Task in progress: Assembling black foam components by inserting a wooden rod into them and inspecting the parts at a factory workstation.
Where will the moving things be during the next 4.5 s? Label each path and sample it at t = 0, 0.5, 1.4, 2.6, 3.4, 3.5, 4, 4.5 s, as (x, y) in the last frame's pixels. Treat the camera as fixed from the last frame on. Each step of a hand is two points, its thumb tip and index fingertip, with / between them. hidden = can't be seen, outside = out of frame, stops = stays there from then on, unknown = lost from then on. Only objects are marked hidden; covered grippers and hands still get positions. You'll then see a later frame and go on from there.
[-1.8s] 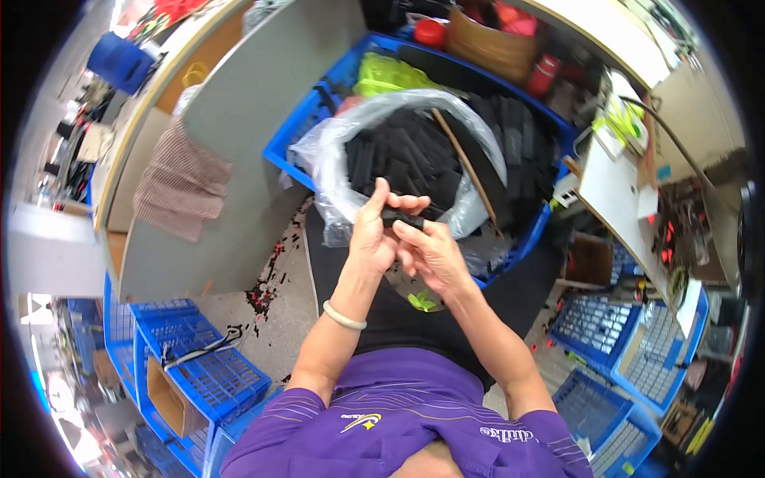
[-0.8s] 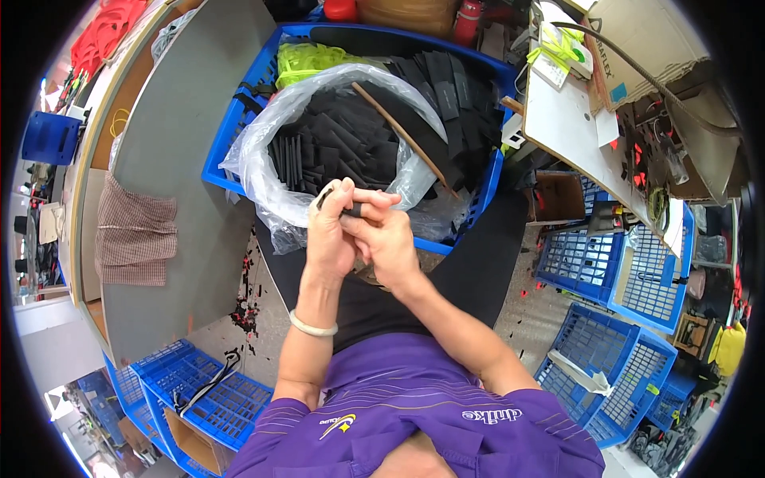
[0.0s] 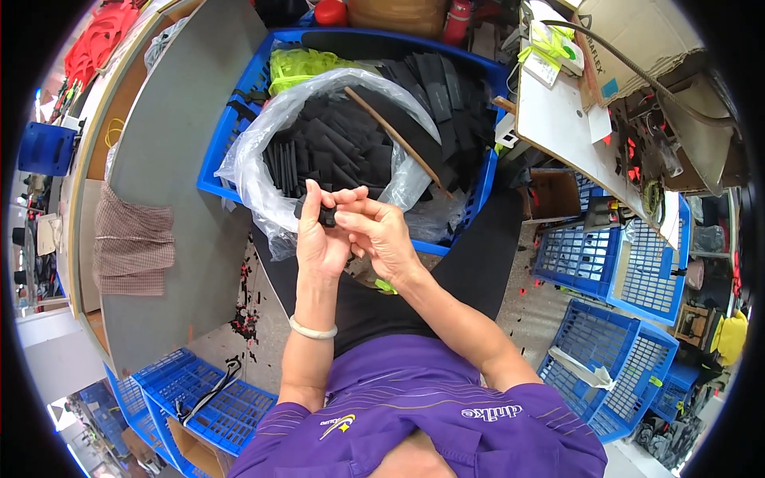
black fabric sleeve: (318, 214) (330, 219) (314, 218) (308, 185) (294, 174) (296, 174) (264, 168) (255, 161)
wooden rod: (398, 140) (398, 140) (398, 140) (398, 140) (374, 207) (367, 207) (347, 210) (324, 204)
left hand: (305, 184)/(328, 206) (331, 195)/(337, 218) (298, 186)/(310, 207) (302, 156)/(303, 172) (274, 147)/(290, 163) (276, 146)/(292, 165) (288, 146)/(301, 176) (259, 156)/(294, 182)
right hand: (340, 217)/(336, 210) (350, 239)/(333, 220) (350, 260)/(326, 223) (340, 207)/(343, 203) (444, 252)/(448, 248) (435, 251)/(440, 244) (414, 243)/(413, 240) (394, 258)/(392, 257)

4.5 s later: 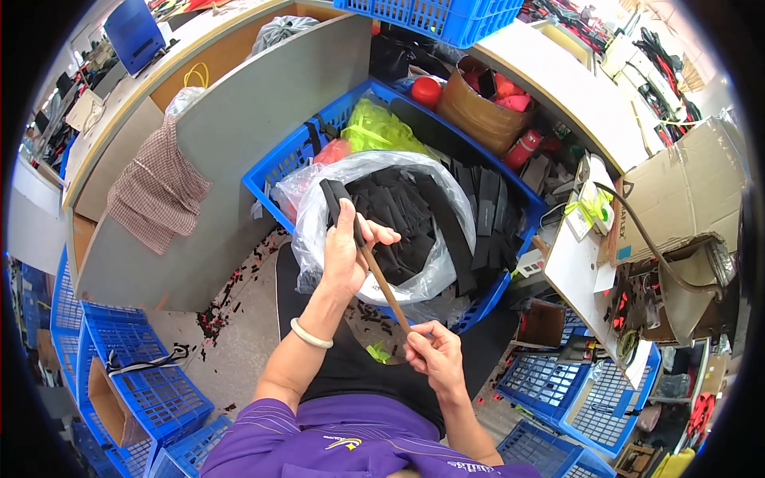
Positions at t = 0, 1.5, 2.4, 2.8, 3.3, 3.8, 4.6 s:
black fabric sleeve: (338, 203) (376, 247) (397, 256) (401, 296) (380, 271) (373, 274) (426, 222)
wooden rod: (374, 268) (387, 260) (436, 218) (444, 228) (444, 228) (437, 222) (426, 209)
left hand: (344, 201)/(362, 239) (371, 235)/(366, 245) (402, 250)/(384, 248) (397, 312)/(388, 309) (386, 255)/(402, 259) (382, 258)/(392, 264) (435, 226)/(438, 225)
right hand: (412, 335)/(410, 334) (415, 323)/(405, 330) (436, 242)/(437, 235) (418, 277)/(419, 278) (402, 282)/(402, 285) (443, 236)/(449, 229) (436, 232)/(450, 222)

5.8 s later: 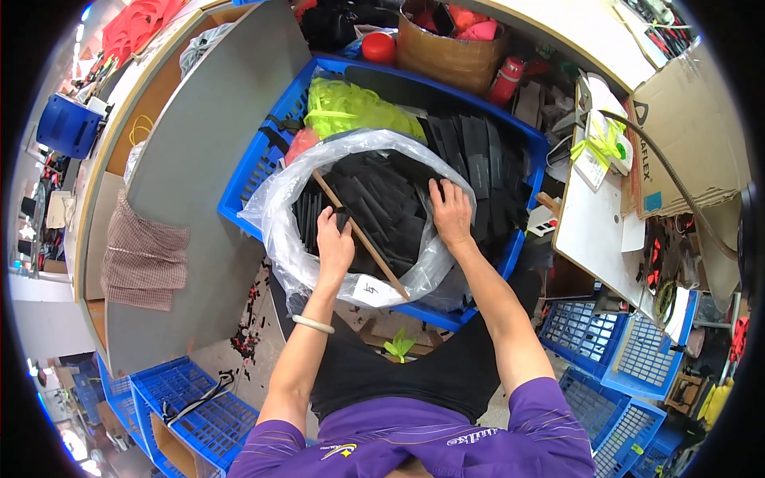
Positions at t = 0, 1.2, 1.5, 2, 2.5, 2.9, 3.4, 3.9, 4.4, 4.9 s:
black fabric sleeve: (341, 220) hidden hidden (400, 277) (392, 304) (384, 301) (376, 301) (369, 294) (392, 284) (394, 299)
long black strap: (426, 179) (441, 196) (477, 214) (451, 310) (439, 308) (428, 321) (424, 337) (415, 338) (414, 323) (395, 286)
left hand: (348, 223)/(340, 213) (423, 222)/(432, 206) (432, 210)/(435, 192) (428, 287)/(424, 291) (399, 283)/(404, 288) (384, 277)/(392, 282) (383, 281)/(387, 286) (375, 272)/(379, 275) (414, 267)/(408, 271) (436, 306)/(439, 298)
right hand: (439, 200)/(435, 181) (440, 185)/(438, 178) (505, 231)/(503, 215) (456, 325)/(466, 304) (442, 318)/(448, 315) (435, 331)/(441, 330) (423, 336)/(430, 337) (400, 367)/(407, 325) (408, 347)/(411, 315) (407, 341)/(416, 317)

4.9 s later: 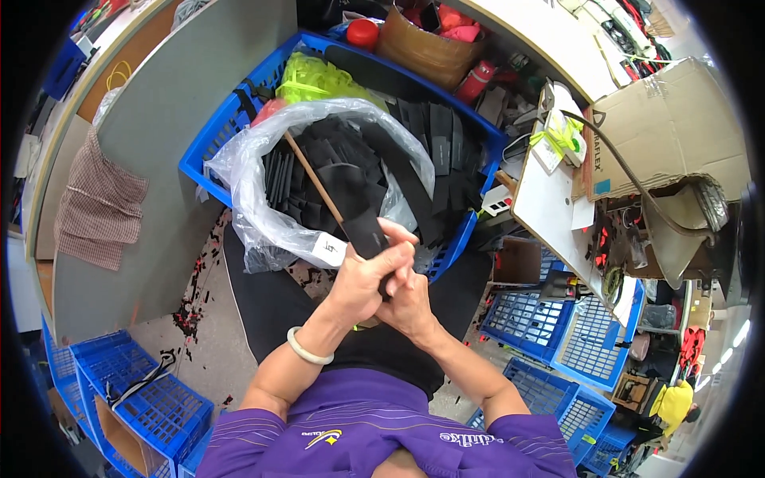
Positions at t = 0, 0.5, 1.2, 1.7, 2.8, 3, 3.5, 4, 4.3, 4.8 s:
black fabric sleeve: (368, 239) (409, 293) (408, 254) (440, 191) hidden hidden hidden hidden hidden hidden
long black strap: (365, 233) (418, 267) (409, 247) (440, 185) hidden hidden hidden hidden hidden hidden
black fabric sleeve: hidden hidden hidden hidden (357, 159) (355, 158) (391, 222) (396, 276) (383, 292) (378, 280)
left hand: (410, 247)/(411, 241) (436, 309)/(447, 315) (420, 259)/(437, 273) (411, 220)/(408, 217) (191, 284)/(306, 452) (194, 262)/(334, 458) (336, 228)/(343, 232) (383, 272)/(374, 277) (373, 283)/(363, 286) (370, 261)/(370, 264)
right hand: (367, 299)/(379, 274) (432, 237)/(430, 239) (407, 227)/(412, 230) (446, 168)/(448, 160) (352, 181)/(355, 171) (361, 174)/(366, 173) (400, 243)/(410, 244) (430, 253)/(428, 241) (420, 264)/(409, 259) (414, 272)/(404, 259)

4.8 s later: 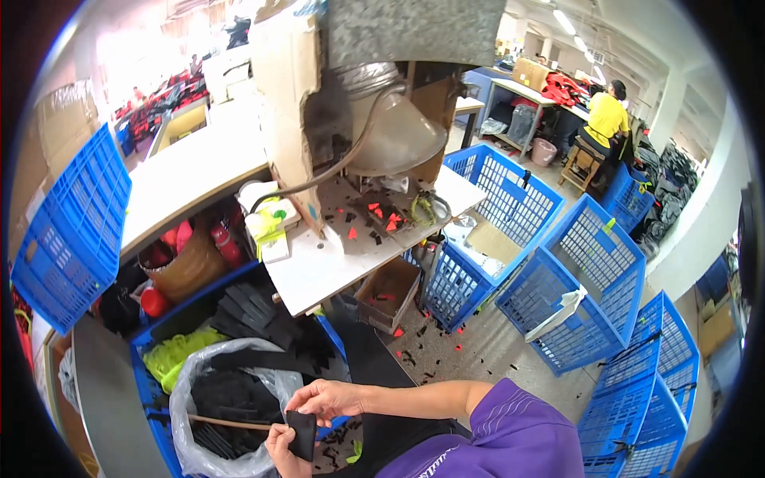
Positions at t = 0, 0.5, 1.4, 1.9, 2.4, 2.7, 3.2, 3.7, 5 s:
black fabric sleeve: (301, 435) (309, 432) (286, 391) (300, 376) (299, 383) (305, 378) (303, 369) (289, 341) (301, 373)
left hand: (287, 432)/(291, 432) (295, 424)/(300, 416) (300, 396)/(281, 378) (296, 378)/(294, 377) (296, 382)/(295, 381) (295, 371)/(298, 374) (291, 361)/(294, 359) (290, 359)/(294, 362) unknown
right hand: (302, 412)/(292, 412) (316, 413)/(302, 413) (293, 377)/(293, 373) (308, 370)/(308, 366) (296, 379)/(297, 380) (304, 367)/(322, 373) (309, 358)/(305, 346) (307, 352)/(309, 327) (308, 372)/(301, 360)

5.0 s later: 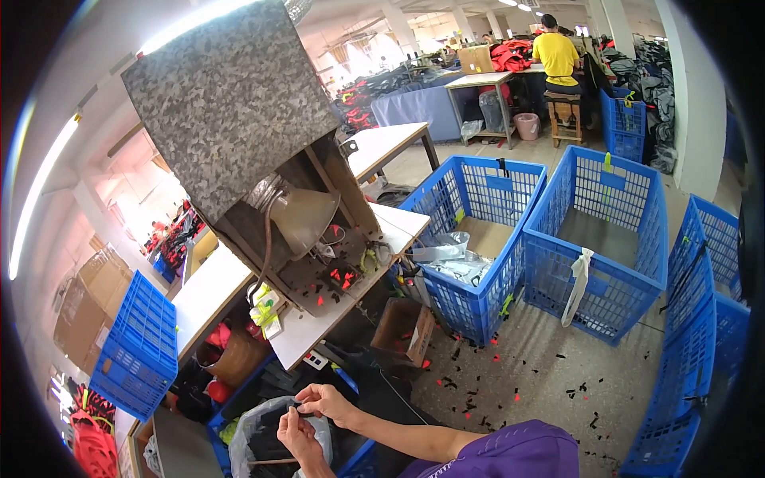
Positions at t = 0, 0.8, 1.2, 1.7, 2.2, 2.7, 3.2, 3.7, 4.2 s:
black fabric sleeve: (298, 409) (294, 418) (294, 422) (295, 426) (282, 425) (292, 419) (300, 432) (289, 432) (282, 445)
right hand: (301, 407)/(298, 400) (296, 412)/(289, 407) (304, 423)/(282, 411) (298, 422)/(293, 419) (284, 424)/(280, 421) (300, 412)/(295, 402) (298, 416)/(305, 417) (296, 431)/(301, 440) (294, 449)/(304, 445)

